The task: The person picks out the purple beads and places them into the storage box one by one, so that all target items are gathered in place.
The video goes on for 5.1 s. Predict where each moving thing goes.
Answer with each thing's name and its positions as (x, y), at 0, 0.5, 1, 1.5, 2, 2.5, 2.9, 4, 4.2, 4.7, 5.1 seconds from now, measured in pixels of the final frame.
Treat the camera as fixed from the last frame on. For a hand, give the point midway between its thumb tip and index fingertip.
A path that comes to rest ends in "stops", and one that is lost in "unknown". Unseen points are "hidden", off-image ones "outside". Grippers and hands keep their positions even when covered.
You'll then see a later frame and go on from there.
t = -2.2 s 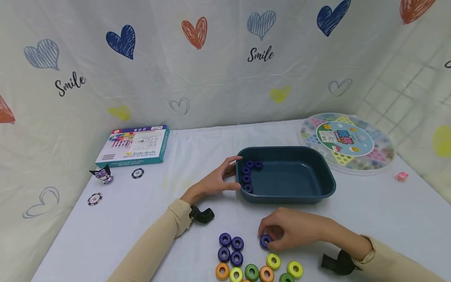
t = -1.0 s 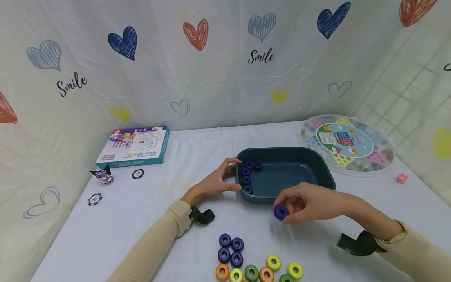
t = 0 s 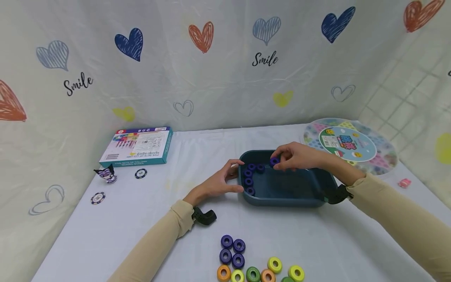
purple ring bead: (239, 246) (239, 246) (239, 246) (239, 246) (239, 246) (239, 245) (245, 246) (264, 234) (266, 226) (272, 190) (279, 167)
right hand: (280, 165) (278, 168) (277, 168) (276, 166) (254, 200) (245, 253) (250, 253) (270, 238) (271, 229) (278, 194) (282, 171)

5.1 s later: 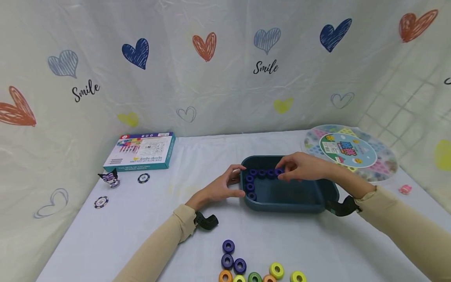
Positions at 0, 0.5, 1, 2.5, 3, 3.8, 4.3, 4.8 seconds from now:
purple ring bead: (240, 266) (240, 266) (240, 266) (240, 266) (240, 265) (268, 247) (270, 219) (267, 175)
right hand: (283, 175) (287, 170) (287, 175) (248, 250) (246, 270) (272, 250) (277, 222) (271, 177)

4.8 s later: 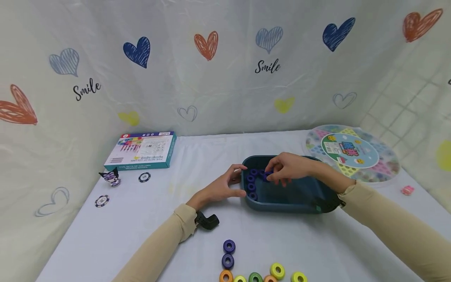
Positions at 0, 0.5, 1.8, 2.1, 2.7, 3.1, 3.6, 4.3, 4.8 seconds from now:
purple ring bead: (268, 175) (263, 180) hidden (260, 179) stops
purple ring bead: (229, 247) (229, 247) (229, 247) (229, 247) (237, 247) (250, 249) (264, 242) (275, 184) (271, 170)
right hand: (272, 177) (270, 182) (248, 206) (238, 243) (242, 252) (255, 254) (270, 245) (280, 186) (275, 174)

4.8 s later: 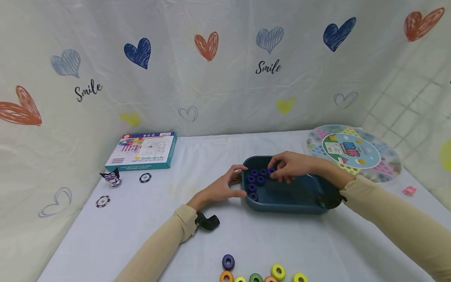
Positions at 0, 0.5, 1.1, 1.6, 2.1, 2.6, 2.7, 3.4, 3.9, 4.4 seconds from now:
purple ring bead: (272, 171) (270, 180) stops
purple ring bead: (228, 262) (228, 262) (228, 262) (228, 262) (228, 262) (229, 262) (231, 261) (252, 254) (264, 212) hidden
right hand: (276, 174) (275, 182) (275, 177) (252, 212) (234, 260) (235, 267) (237, 266) (257, 258) (270, 215) unknown

